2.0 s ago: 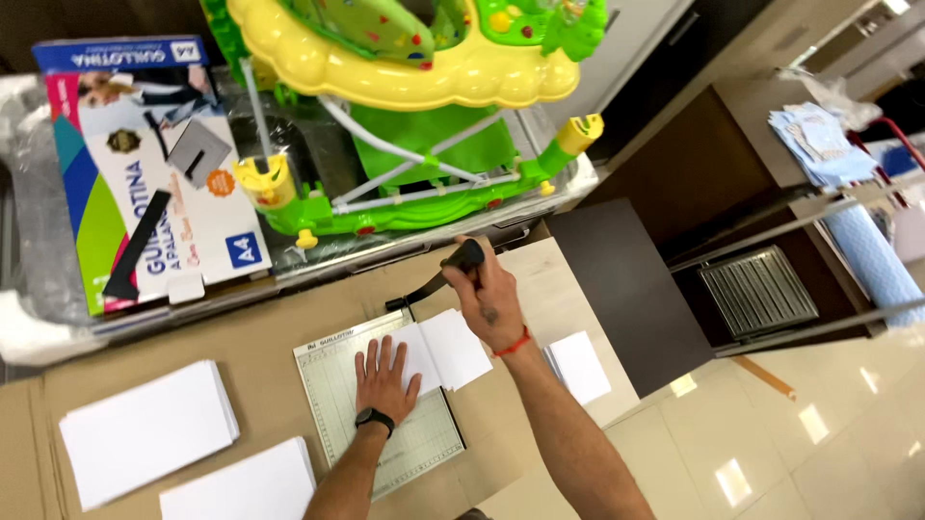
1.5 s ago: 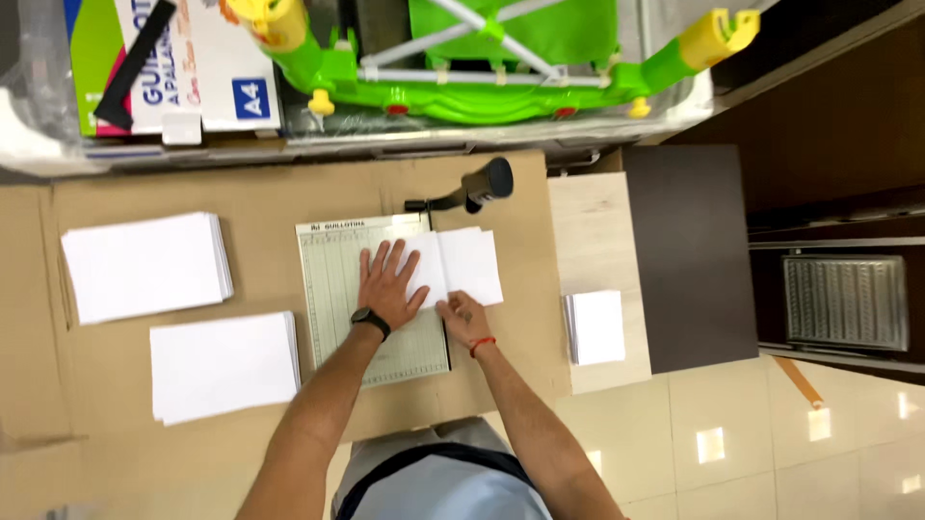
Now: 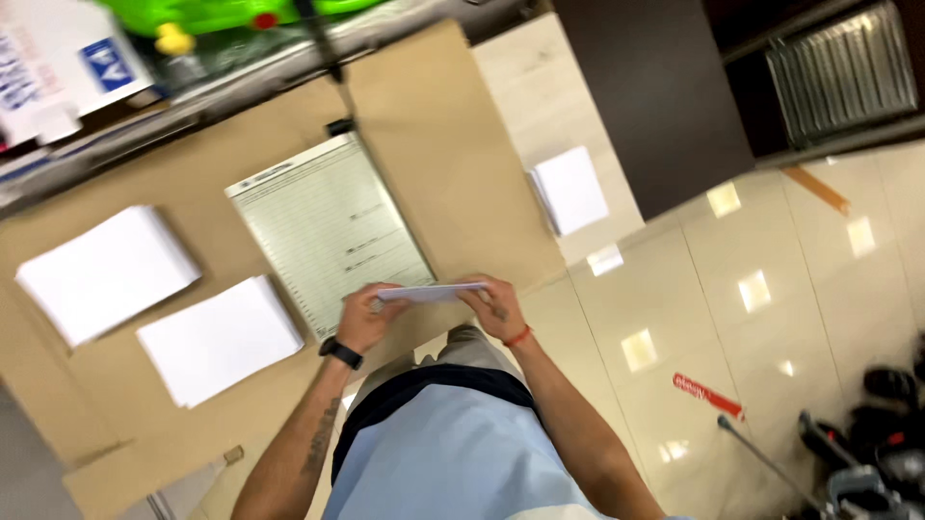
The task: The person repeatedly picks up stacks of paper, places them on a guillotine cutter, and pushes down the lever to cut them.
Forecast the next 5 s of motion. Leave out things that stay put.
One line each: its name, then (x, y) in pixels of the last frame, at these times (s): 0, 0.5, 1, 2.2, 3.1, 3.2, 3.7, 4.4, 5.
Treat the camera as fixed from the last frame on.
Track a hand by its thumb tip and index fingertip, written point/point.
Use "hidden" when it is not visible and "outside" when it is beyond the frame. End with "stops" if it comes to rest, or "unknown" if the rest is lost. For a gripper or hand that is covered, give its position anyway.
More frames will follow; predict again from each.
bundle of small white paper sheets: (429, 292) (339, 278) (326, 275) (339, 281) (525, 215) (561, 199) (568, 189) (558, 183) (558, 183)
left hand: (410, 300)/(409, 285) (310, 296)/(311, 281) (312, 276)/(313, 273) (331, 290)/(327, 273) (489, 198)/(493, 181) (522, 182)/(529, 166) (535, 170)/(536, 144) (465, 303)/(456, 292) (315, 388)/(306, 379)
right hand: (459, 288)/(458, 279) (375, 262)/(362, 255) (359, 242)/(352, 252) (362, 268)/(354, 259) (531, 231)/(535, 231) (556, 220)/(555, 225) (571, 221)/(563, 244) (479, 286)/(482, 296) (278, 363)/(287, 351)

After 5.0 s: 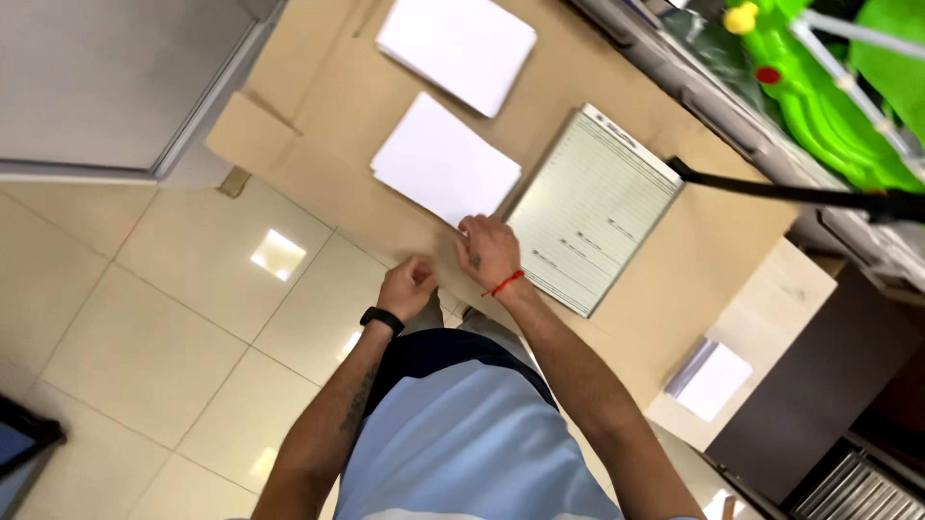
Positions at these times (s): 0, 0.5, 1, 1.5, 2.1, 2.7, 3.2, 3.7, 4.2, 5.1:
left hand: (434, 277)/(432, 261) (393, 207)/(367, 180) (393, 216)/(373, 195) (397, 219)/(380, 201) (397, 219)/(384, 204) (394, 195)/(384, 175) (391, 178)/(388, 165) (388, 175)/(387, 163) (394, 175)/(394, 166) (384, 178)/(374, 164)
right hand: (452, 239)/(461, 238) (426, 211)/(435, 190) (422, 200)/(430, 169) (434, 183)/(435, 156) (425, 194)/(443, 163) (421, 179)/(436, 151) (412, 184)/(436, 149) (408, 185)/(436, 149) (396, 188)/(432, 148) (456, 165)/(465, 161)

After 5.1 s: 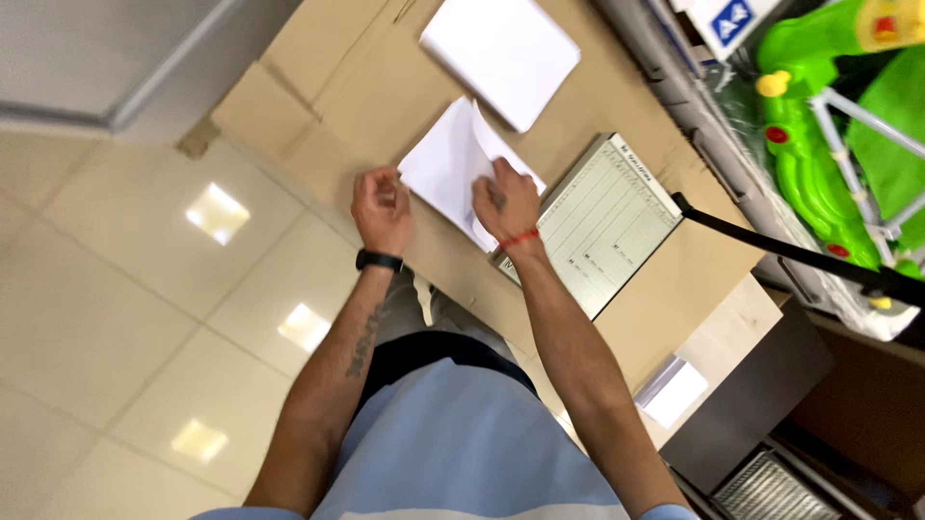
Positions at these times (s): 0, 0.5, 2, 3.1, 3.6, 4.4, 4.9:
thin bundle of white paper sheets: (480, 170) (576, 282) (583, 286) (633, 268) (624, 262) (626, 262) (636, 265)
left hand: (401, 186)/(393, 171) (547, 260)/(555, 232) (563, 263)/(574, 265) (615, 251)/(628, 234) (612, 252)/(621, 234) (613, 252)/(623, 234) (616, 256)/(634, 238)
right hand: (481, 185)/(489, 181) (598, 312)/(602, 304) (610, 311)/(613, 305) (659, 279)/(655, 283) (648, 276)/(644, 280) (653, 277)/(648, 279) (703, 290)/(701, 288)

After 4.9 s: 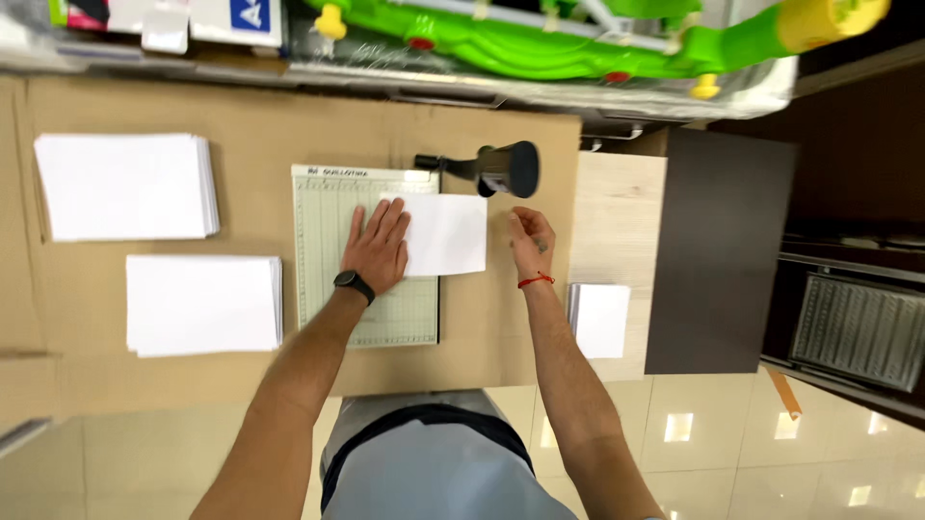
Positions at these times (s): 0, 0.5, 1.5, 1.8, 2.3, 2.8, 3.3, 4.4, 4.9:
black guillotine lever: (481, 169) (462, 199) (450, 290) (455, 225) (458, 141) (459, 111) stops
thin bundle of white paper sheets: (435, 234) (435, 232) (438, 231) (433, 235) (432, 237) (430, 229) (447, 224) (601, 359) (603, 319)
left hand: (406, 243)/(412, 213) (417, 243)/(416, 206) (414, 242)/(413, 205) (411, 243)/(410, 204) (407, 243)/(406, 202) (408, 244)/(410, 206) (439, 232)/(449, 190) (466, 365)/(472, 345) (451, 371)/(452, 354)
right hand: (509, 211)/(513, 207) (459, 192)/(455, 174) (441, 376)/(461, 350) (459, 252)/(483, 232) (469, 127)/(494, 99) (429, 259)/(433, 255) (466, 263)/(470, 259) (581, 374)/(572, 382) (580, 365)/(564, 377)

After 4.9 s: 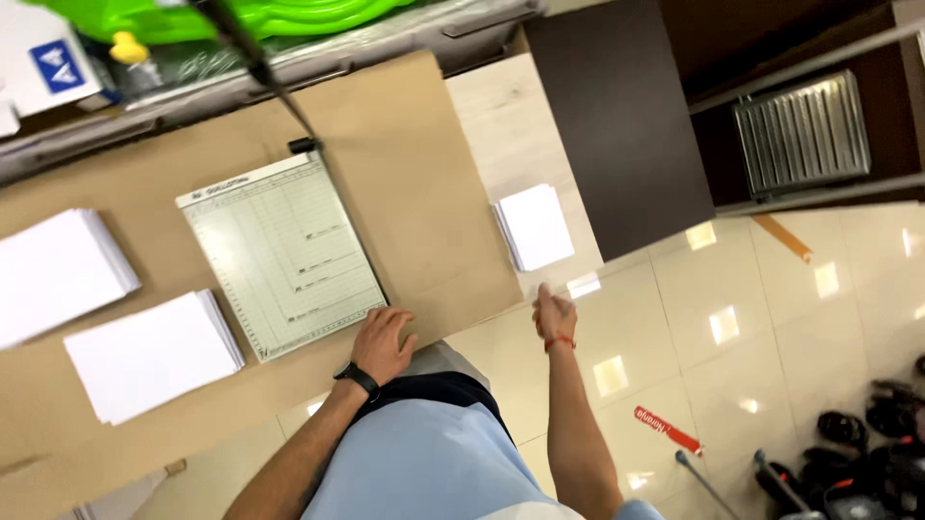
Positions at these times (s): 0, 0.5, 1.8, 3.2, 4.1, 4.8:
thin bundle of white paper sheets: (150, 355) (150, 355) (139, 342) (131, 352) stops
left hand: (414, 330)/(412, 316) (357, 355)/(357, 337) (169, 399)/(166, 393) (132, 386)/(123, 385) (128, 390)/(122, 389) (116, 393)/(109, 389)
right hand: (539, 278)/(533, 296) (302, 309)/(326, 317) (177, 381)/(145, 338) (159, 388)/(138, 331) (157, 385)/(135, 334) (169, 369)/(146, 333)

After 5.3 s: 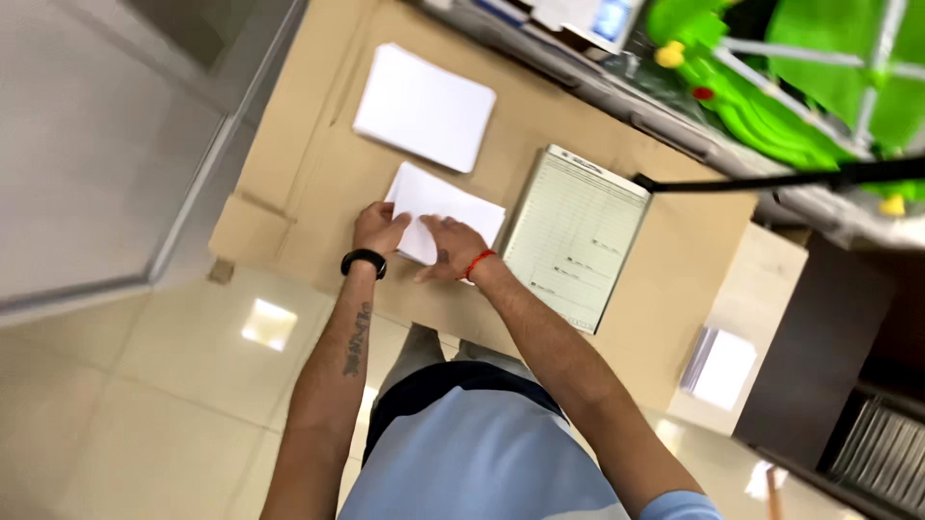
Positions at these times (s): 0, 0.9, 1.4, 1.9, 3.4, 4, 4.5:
thin bundle of white paper sheets: (439, 217) (579, 272) (596, 267) (624, 256) (636, 247) (634, 250) (649, 247)
left hand: (413, 212)/(398, 208) (536, 255)/(546, 252) (553, 248)/(564, 251) (593, 227)/(603, 196) (619, 238)/(618, 214) (615, 241)/(617, 215) (630, 254)/(642, 217)
right hand: (416, 278)/(423, 214) (617, 294)/(620, 283) (635, 290)/(633, 283) (651, 258)/(648, 265) (665, 249)/(661, 256) (668, 252)/(664, 254) (863, 194)/outside

